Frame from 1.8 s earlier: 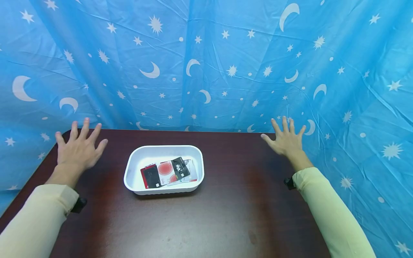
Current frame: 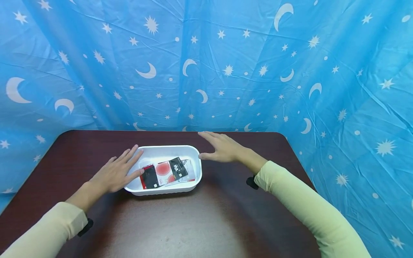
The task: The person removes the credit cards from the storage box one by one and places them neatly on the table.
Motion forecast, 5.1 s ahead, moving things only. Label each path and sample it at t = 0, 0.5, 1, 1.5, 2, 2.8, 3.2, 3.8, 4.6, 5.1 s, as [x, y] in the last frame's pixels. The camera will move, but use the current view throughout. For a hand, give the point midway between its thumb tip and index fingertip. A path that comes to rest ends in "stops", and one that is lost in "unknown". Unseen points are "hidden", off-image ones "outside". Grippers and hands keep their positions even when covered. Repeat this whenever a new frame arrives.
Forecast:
black VIP card: [179, 168] [179, 168] [179, 168] [179, 168] [179, 168] [178, 169] [177, 173] [176, 174] [174, 176] [173, 178]
right hand: [194, 144] [183, 153] [177, 157] [172, 157] [171, 160] [168, 162] [168, 164] [168, 168] [170, 170] [169, 172]

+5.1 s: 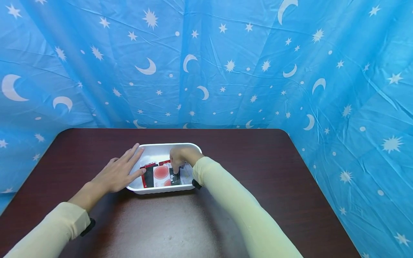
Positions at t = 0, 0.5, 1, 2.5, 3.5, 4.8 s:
black VIP card: [175, 176] [173, 175] [172, 175] [219, 135] [222, 144] [223, 146]
right hand: [170, 170] [169, 167] [168, 166] [219, 130] [225, 141] [227, 146]

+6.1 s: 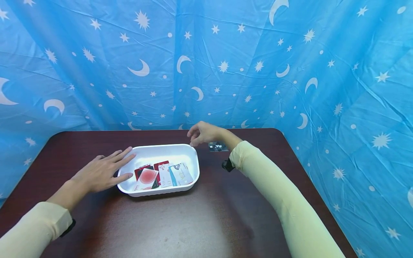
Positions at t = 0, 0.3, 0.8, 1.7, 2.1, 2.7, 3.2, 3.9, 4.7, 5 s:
white card with gray pattern: [181, 174] [181, 174] [181, 174] [181, 174] [181, 174] [181, 175] [181, 175] [181, 174] [181, 159] [188, 146]
right hand: [185, 142] [177, 148] [172, 158] [167, 166] [168, 167] [169, 169] [169, 168] [172, 167] [178, 149] [187, 136]

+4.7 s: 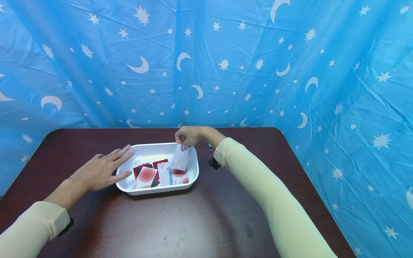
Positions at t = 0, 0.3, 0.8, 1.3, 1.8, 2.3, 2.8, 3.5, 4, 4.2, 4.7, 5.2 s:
white card with gray pattern: [181, 157] [187, 145] [209, 131] [225, 134] [235, 138] [239, 142] [240, 143] [239, 145] stops
right hand: [177, 147] [186, 134] [211, 123] [227, 128] [237, 134] [242, 137] [243, 140] [242, 142] [243, 142] [242, 142] [241, 142] [229, 131]

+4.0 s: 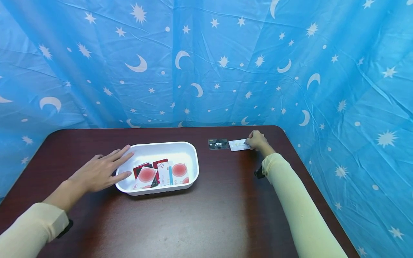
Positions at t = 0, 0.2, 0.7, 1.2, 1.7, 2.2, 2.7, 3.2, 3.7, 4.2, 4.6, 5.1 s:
right hand: [244, 141] [243, 141] [242, 140] [230, 130] [206, 126] [188, 129] [172, 145] [170, 154] [169, 161] [168, 164] stops

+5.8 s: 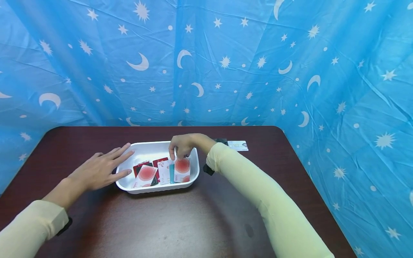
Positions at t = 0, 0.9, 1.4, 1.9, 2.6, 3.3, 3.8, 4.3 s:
white card with red circle: [182, 169] [195, 131] [215, 132] [221, 143] [221, 153] [221, 157] stops
right hand: [172, 160] [196, 122] [217, 125] [223, 137] [224, 148] [223, 152] [223, 152] [221, 138]

